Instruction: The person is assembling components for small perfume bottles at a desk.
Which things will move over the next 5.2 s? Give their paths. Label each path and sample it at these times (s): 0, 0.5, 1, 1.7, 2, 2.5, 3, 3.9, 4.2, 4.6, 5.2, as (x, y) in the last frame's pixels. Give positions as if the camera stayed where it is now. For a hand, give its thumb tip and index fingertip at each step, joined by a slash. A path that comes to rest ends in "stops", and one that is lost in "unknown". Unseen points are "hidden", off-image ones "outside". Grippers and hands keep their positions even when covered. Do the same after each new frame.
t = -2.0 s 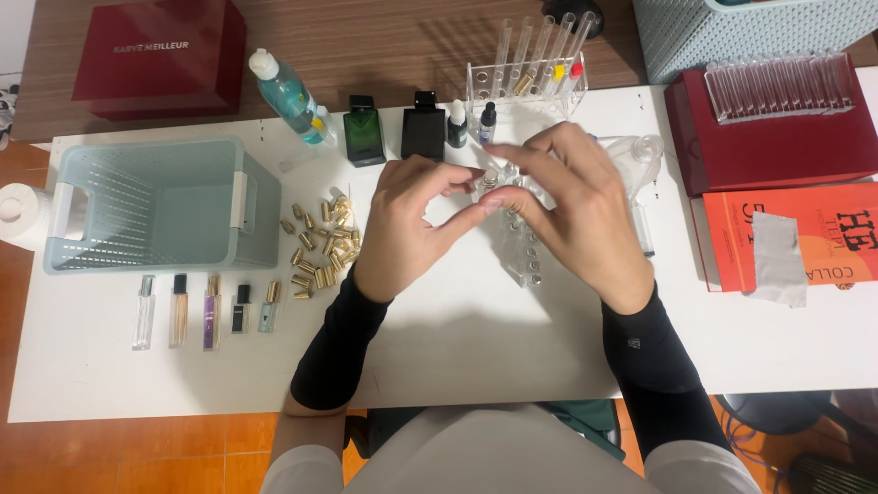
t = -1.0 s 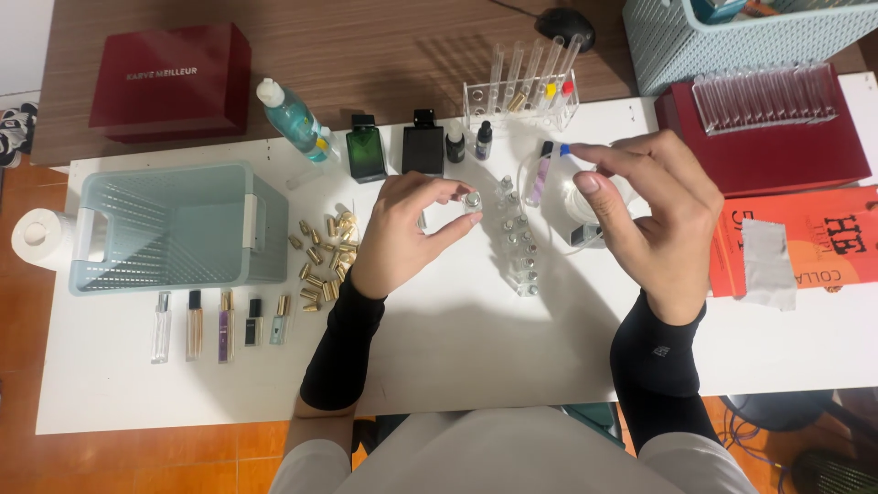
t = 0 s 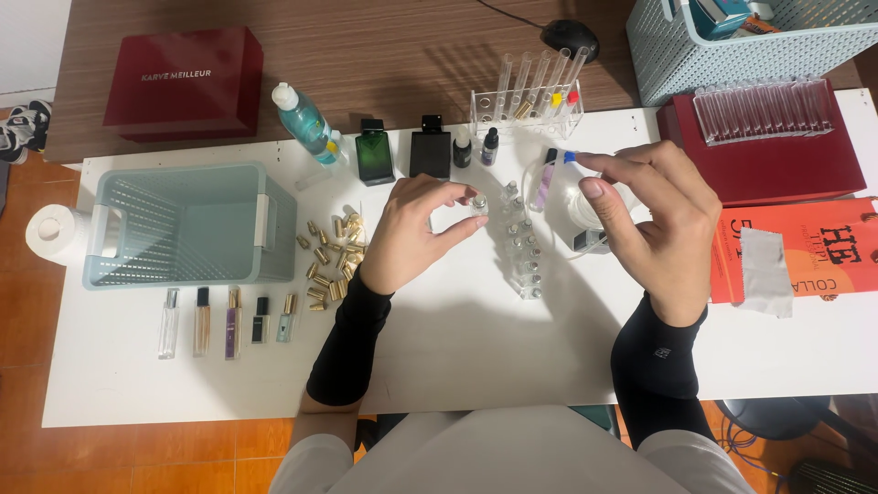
small clear glass spray vial: (479, 203) (473, 205) (460, 197) (466, 268) (466, 273) (476, 259) (491, 261) hidden hidden hidden hidden
small clear glass vial: hidden hidden hidden hidden hidden hidden (486, 212) (478, 216) (464, 210) (359, 170) (362, 178)
left hand: (483, 224)/(471, 199) (480, 222)/(472, 197) (466, 214)/(458, 191) (472, 282)/(467, 262) (472, 283)/(466, 266) (480, 269)/(473, 252) (493, 267)/(476, 243) (474, 226)/(470, 209) (465, 219)/(455, 206) (357, 183)/(341, 174) (360, 194)/(343, 179)
right hand: (584, 180)/(591, 167) (590, 182)/(598, 166) (604, 178)/(615, 163) (620, 178)/(633, 164) (624, 186)/(629, 165) (615, 187)/(622, 167) (613, 189)/(614, 171) (597, 210)/(590, 189) (569, 193)/(569, 175) (406, 241)/(404, 234) (381, 270)/(379, 262)

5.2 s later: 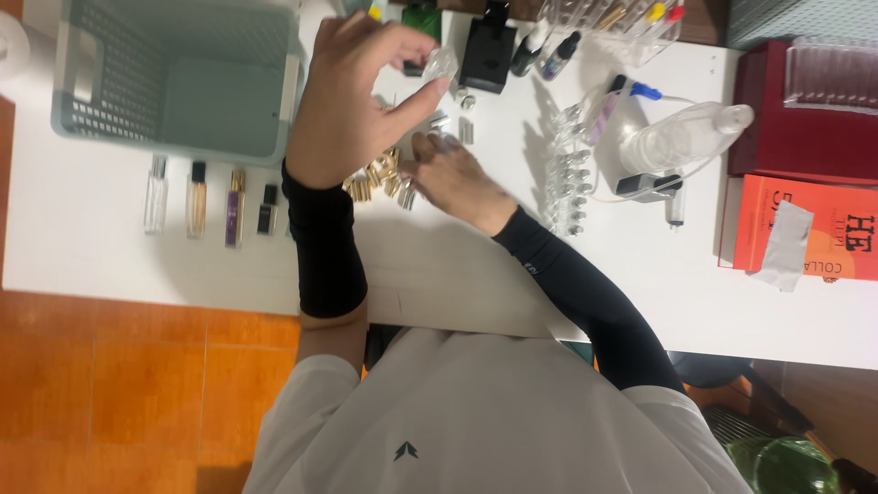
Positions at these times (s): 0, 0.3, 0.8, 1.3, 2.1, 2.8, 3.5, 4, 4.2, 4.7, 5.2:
small clear glass vial: (440, 66) (451, 67) (555, 90) (584, 134) (583, 138) (591, 138) (600, 138) (585, 132) (587, 129) (539, 120) (536, 132)
silver spray pump head: hidden (420, 180) (665, 144) (717, 123) (623, 127) (618, 130) (633, 127) (609, 118) (608, 118) (543, 117) (539, 130)
left hand: (436, 89)/(421, 62) (450, 87)/(435, 59) (550, 118)/(540, 82) (576, 154)/(576, 122) (576, 160)/(573, 128) (577, 160)/(569, 128) (577, 163)/(579, 129) (580, 150)/(573, 121) (577, 145)/(574, 114) (530, 133)/(527, 106) (530, 144)/(523, 125)
right hand: (408, 186)/(405, 177) (422, 187)/(422, 175) (642, 167)/(652, 136) (686, 147)/(713, 112) (614, 145)/(615, 104) (590, 146)/(619, 76) (596, 162)/(647, 47) (587, 139)/(600, 105) (587, 138)/(605, 100) (725, 121)/(755, 79) (688, 120)/(698, 104)

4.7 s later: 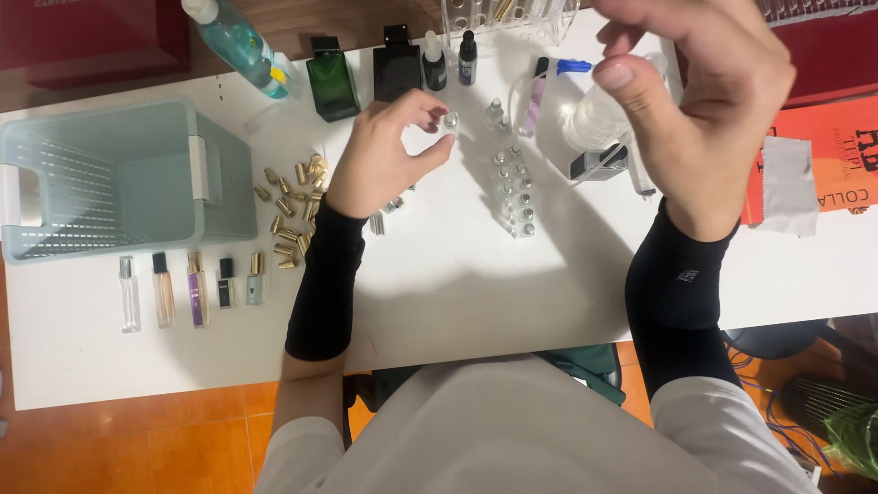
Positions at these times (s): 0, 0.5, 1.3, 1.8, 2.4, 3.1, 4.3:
small clear glass vial: (450, 123) (469, 134) (493, 127) hidden hidden hidden hidden
silver spray pump head: (451, 119) (470, 131) (495, 123) hidden hidden hidden hidden
clear glass vial with silver sprayer: (527, 229) (527, 229) (527, 229) (538, 214) (567, 219) (639, 166) (625, 168)
left hand: (451, 138)/(439, 113) (470, 147)/(459, 131) (475, 159)/(469, 117) (466, 224)/(460, 199) (444, 181)/(435, 153) (378, 160)/(386, 134) (419, 90)/(388, 126)
right hand: (600, 76)/(616, 24) (572, 85)/(577, 65) (540, 227)/(554, 192) (520, 224)/(548, 208) (558, 228)/(571, 215) (618, 182)/(622, 146) (679, 101)/(580, 87)

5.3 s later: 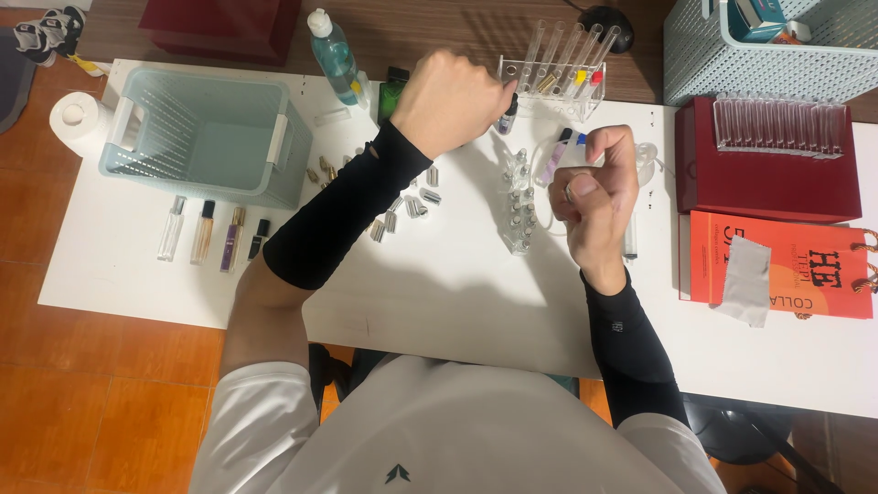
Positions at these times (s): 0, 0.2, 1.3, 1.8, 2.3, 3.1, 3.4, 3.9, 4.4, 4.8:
clear glass vial with silver sprayer: (576, 189) (580, 190) (586, 187) (590, 187) (587, 188) (554, 203) (578, 181) (591, 184) (598, 177) (639, 170)
left hand: (511, 88)/(464, 110) (509, 87)/(461, 110) (378, 36)/outside (348, 15)/outside (492, 35)/(449, 98) (512, 59)/(463, 91) (391, 6)/(401, 56) (402, 19)/(399, 88) (519, 64)/(477, 107) (521, 132)/(518, 133)
right hand: (581, 179)/(595, 162) (587, 175)/(602, 163) (586, 183)/(603, 171) (607, 173)/(620, 164) (601, 171)/(622, 161) (545, 203)/(570, 190) (599, 165)/(609, 163) (608, 171)/(613, 164) (603, 175)/(613, 152) (644, 183)/(654, 157)

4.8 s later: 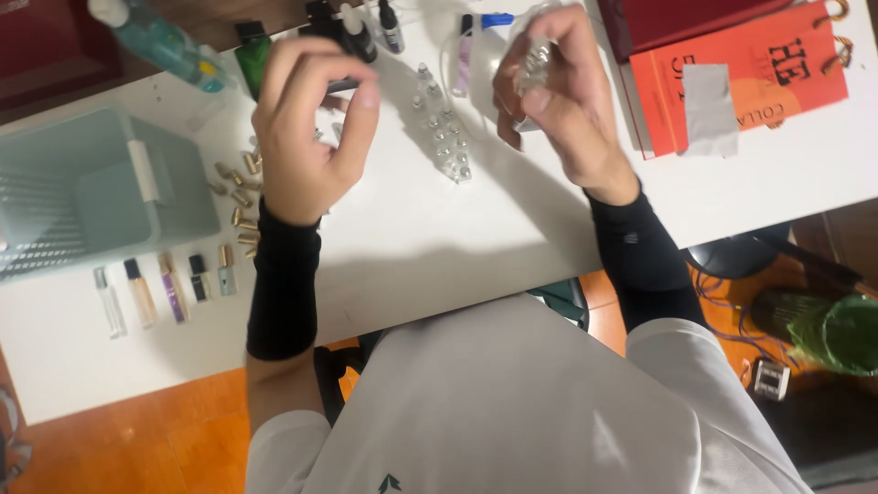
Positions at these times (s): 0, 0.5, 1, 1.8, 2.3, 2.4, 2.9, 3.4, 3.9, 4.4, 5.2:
clear glass vial with silver sprayer: (532, 69) (579, 123) (577, 126) (593, 121) (582, 138) stops
clear glass vial with silver sprayer: (462, 173) (462, 173) (462, 173) (462, 173) (462, 173) (462, 173) (498, 171) (513, 137) (530, 141) (561, 128) (504, 110)
left hand: (366, 87)/(364, 88) (396, 131)/(391, 122) (370, 126)/(369, 119) (370, 127)/(367, 118) (368, 126)/(365, 116) (368, 126)/(365, 116) (365, 124)/(360, 114) (355, 125)/(349, 114) (352, 127)/(347, 116) (341, 100)/(335, 141) (376, 21)/(338, 70)
right hand: (531, 97)/(537, 53) (567, 137)/(577, 116) (563, 136)/(568, 116) (579, 140)/(598, 101) (448, 170)/(480, 141) (447, 169)/(478, 144) (491, 168)/(491, 147) (521, 119)/(478, 120) (552, 131)/(531, 134) (546, 139)/(527, 130) (479, 106)/(471, 70)

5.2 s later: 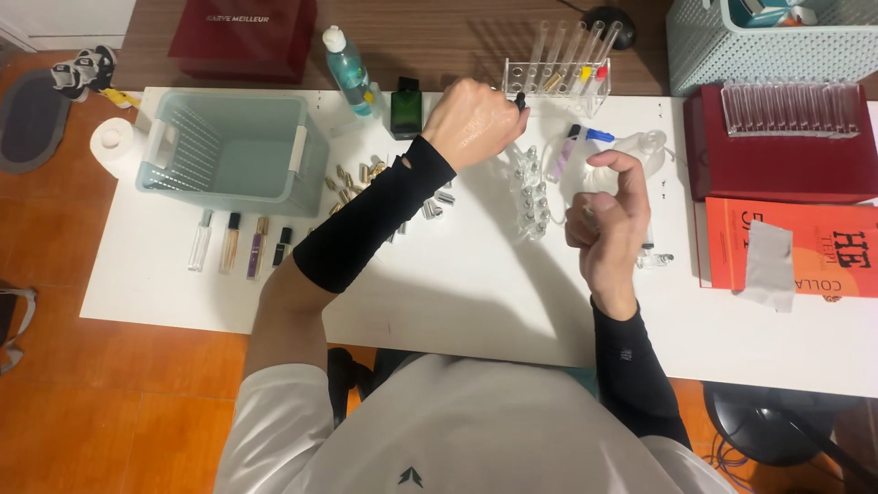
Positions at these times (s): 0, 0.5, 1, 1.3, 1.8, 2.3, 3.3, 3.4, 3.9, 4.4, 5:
clear glass vial with silver sprayer: (590, 210) (577, 209) (567, 212) (573, 204) (564, 205) (571, 218) (569, 224) (563, 229) (602, 225) (591, 224) (538, 256)
left hand: (522, 112)/(479, 136) (535, 108)/(491, 124) (393, 35)/(438, 84) (363, 41)/(409, 104) (514, 69)/(474, 97) (535, 88)/(496, 109) (459, 86)/(457, 153) (481, 99)/(478, 157) (539, 136)/(515, 123) (353, 78)/(397, 110) (457, 127)/(435, 172)
right hand: (595, 194)/(595, 167) (568, 220)/(588, 201) (558, 219)/(571, 202) (568, 209)/(584, 190) (543, 218)/(568, 201) (540, 230)/(568, 216) (567, 223)/(583, 224) (559, 234)/(575, 224) (612, 209)/(627, 207) (597, 208)/(597, 211) (543, 250)/(560, 247)

